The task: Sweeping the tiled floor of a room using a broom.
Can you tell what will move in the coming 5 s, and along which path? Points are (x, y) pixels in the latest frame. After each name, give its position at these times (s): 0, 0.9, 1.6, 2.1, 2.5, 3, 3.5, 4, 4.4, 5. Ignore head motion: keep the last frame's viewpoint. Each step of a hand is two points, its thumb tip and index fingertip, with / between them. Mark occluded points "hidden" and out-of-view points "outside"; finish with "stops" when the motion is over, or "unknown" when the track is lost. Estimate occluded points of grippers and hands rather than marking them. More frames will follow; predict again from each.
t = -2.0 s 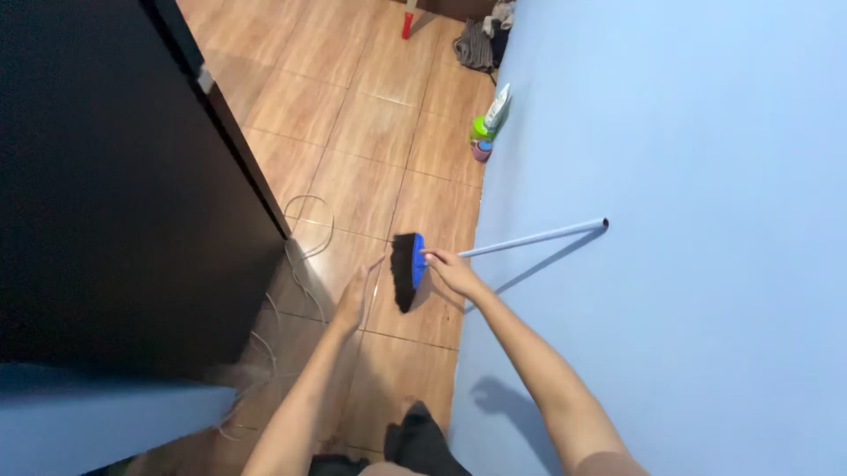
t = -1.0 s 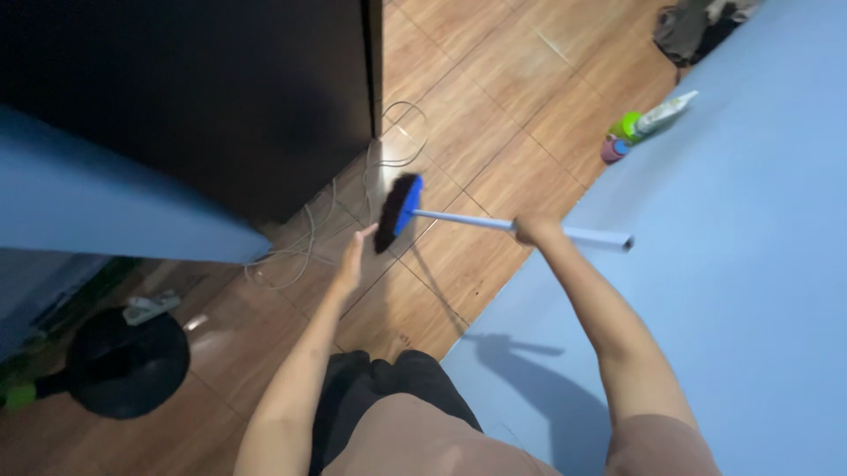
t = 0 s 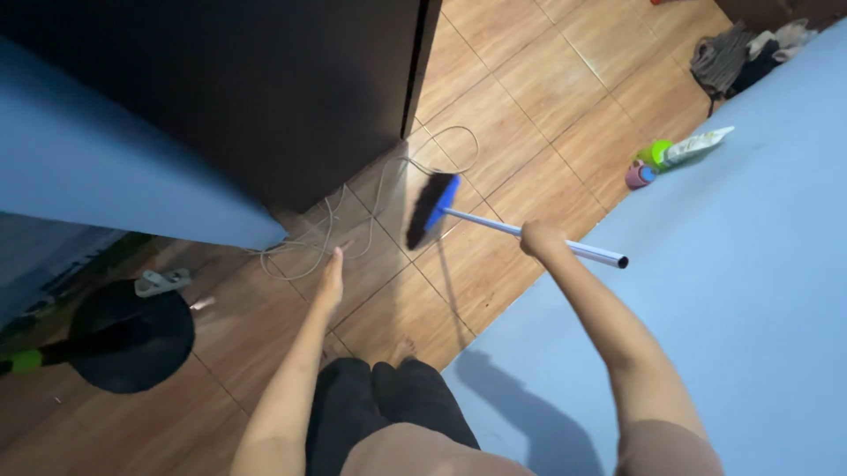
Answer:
blue broom with black bristles: (495, 225) (484, 237) (411, 261) (382, 276) (485, 255) (454, 281) (532, 256) (558, 270) (476, 395) outside
left hand: (335, 250)/(351, 243) (342, 250)/(357, 243) (285, 289)/(299, 278) (276, 300)/(297, 285) (295, 283)/(307, 273) (356, 267)/(373, 256) (415, 224)/(430, 222) (467, 190)/(475, 204) (478, 270)/(478, 281) (469, 361)/(465, 374)
right hand: (529, 238)/(530, 237) (526, 257)/(519, 251) (455, 281)/(447, 272) (425, 292)/(422, 289) (523, 267)/(516, 262) (502, 285)/(502, 282) (574, 278)/(575, 277) (559, 321)/(567, 328) (459, 451)/(458, 459) outside

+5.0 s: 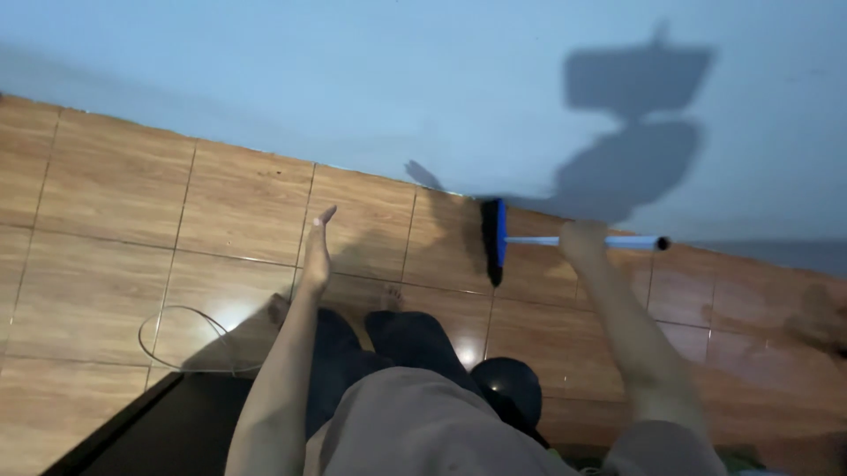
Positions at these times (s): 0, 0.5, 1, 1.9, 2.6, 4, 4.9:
blue broom with black bristles: (545, 241) (393, 222) (227, 189) (172, 224) (150, 212) outside outside
left hand: (316, 220)/(332, 207) (178, 239)/(205, 223) (28, 294)/(64, 267) outside/(29, 277) outside/(18, 285) outside outside
right hand: (571, 229)/(573, 230) (426, 228)/(429, 230) (276, 193)/(282, 189) (218, 227)/(221, 220) (195, 198)/(191, 194) outside/(10, 118) outside

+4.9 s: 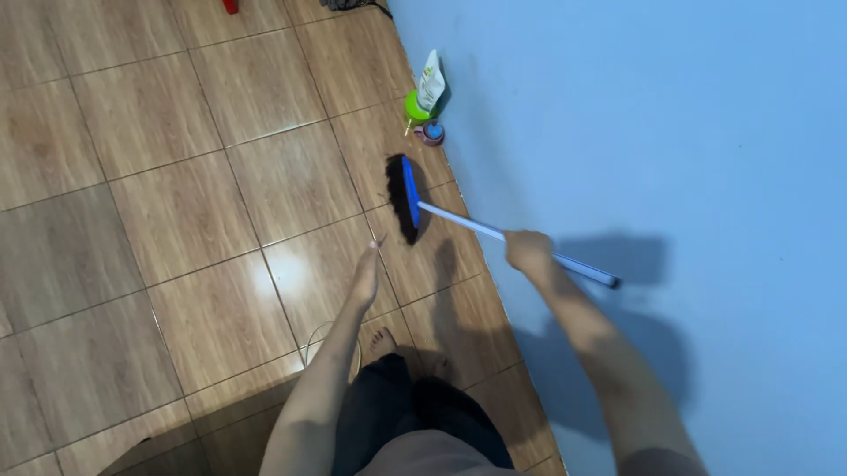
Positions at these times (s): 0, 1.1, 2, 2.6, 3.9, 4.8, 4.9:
blue broom with black bristles: (476, 226) (500, 260) (496, 189) (426, 109) (403, 315) (318, 129) (310, 171)
left hand: (372, 242)/(384, 234) (337, 262)/(350, 250) (324, 225)/(333, 212) (314, 196)/(314, 183) (396, 437)/(380, 419) (304, 309)/(293, 295) (302, 310)/(289, 296)
right hand: (513, 243)/(509, 240) (543, 277)/(535, 274) (523, 196)/(521, 197) (457, 94)/(459, 94) (407, 273)/(402, 280) (334, 89)/(331, 95) (326, 129)/(323, 135)

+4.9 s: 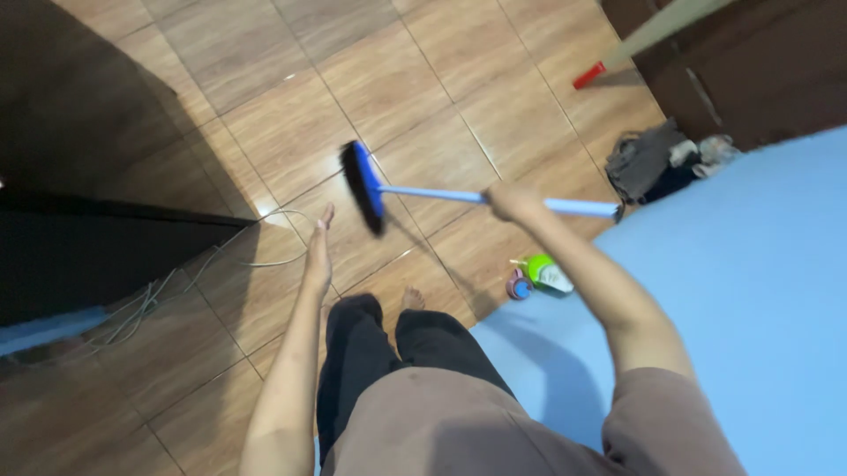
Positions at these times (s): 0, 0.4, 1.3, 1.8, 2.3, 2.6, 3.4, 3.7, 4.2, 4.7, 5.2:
blue broom with black bristles: (453, 196) (352, 193) (327, 139) (300, 103) (258, 90) (270, 79) (352, 115) (339, 168) (475, 193) (311, 112) (348, 69)
left hand: (318, 220)/(330, 204) (253, 200)/(269, 187) (166, 144)/(189, 134) (173, 116)/(192, 113) (152, 73)/(174, 69) (169, 73)/(187, 71) (198, 89)/(224, 88) (221, 104)/(249, 104) (244, 92)/(271, 90) (200, 72)/(225, 69) (164, 16)/(187, 19)
right hand: (494, 202)/(488, 200) (392, 192)/(383, 191) (375, 136)/(371, 139) (343, 94)/(333, 96) (298, 89)/(292, 92) (313, 78)/(306, 81) (391, 120)/(382, 119) (381, 189)/(374, 183) (493, 220)/(496, 218) (352, 131)/(345, 125) (393, 74)/(387, 77)

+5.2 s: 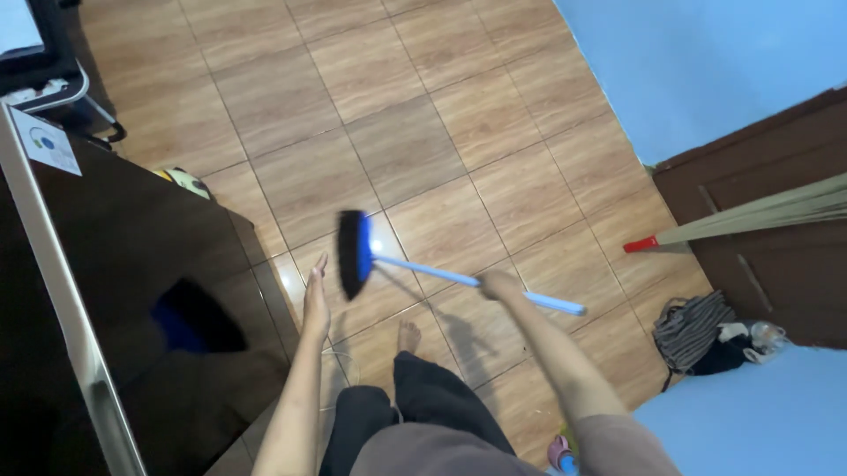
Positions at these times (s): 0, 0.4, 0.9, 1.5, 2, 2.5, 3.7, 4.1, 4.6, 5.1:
blue broom with black bristles: (442, 274) (518, 234) (343, 236) (387, 137) (252, 128) (284, 21) outside outside outside outside
left hand: (310, 280)/(323, 265) (315, 248)/(325, 233) (272, 229)/(284, 217) (200, 168)/(219, 161) (153, 126)/(167, 124) (133, 87)/(145, 85) outside outside outside outside
right hand: (486, 288)/(477, 284) (548, 243)/(547, 244) (385, 236)/(377, 234) (422, 143)/(421, 145) (292, 118)/(291, 121) (313, 6)/(316, 12) outside outside outside outside

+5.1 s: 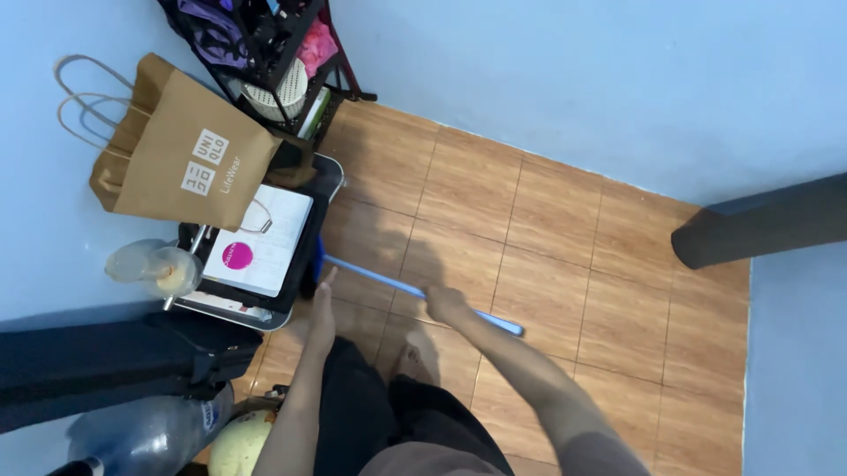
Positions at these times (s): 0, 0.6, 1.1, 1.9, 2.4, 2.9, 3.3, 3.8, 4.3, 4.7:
blue broom with black bristles: (394, 283) (471, 295) (386, 309) (483, 345) (424, 261) (521, 252) (425, 167) (428, 135) (490, 158) (448, 155)
left hand: (323, 285)/(335, 270) (307, 238)/(325, 231) (335, 233)/(354, 235) (363, 229)/(381, 230) (350, 188)/(368, 187) (394, 161)/(407, 163) (377, 129)/(389, 131) (370, 84)/(382, 94) (394, 65)/(407, 78) (418, 65)/(430, 77)
right hand: (433, 303)/(424, 293) (498, 321)/(493, 312) (411, 347)/(409, 329) (495, 395)/(496, 382) (447, 294)/(445, 285) (545, 281)/(542, 276) (457, 191)/(450, 187) (451, 154)/(449, 152) (516, 178)/(513, 178) (468, 182)/(465, 178)

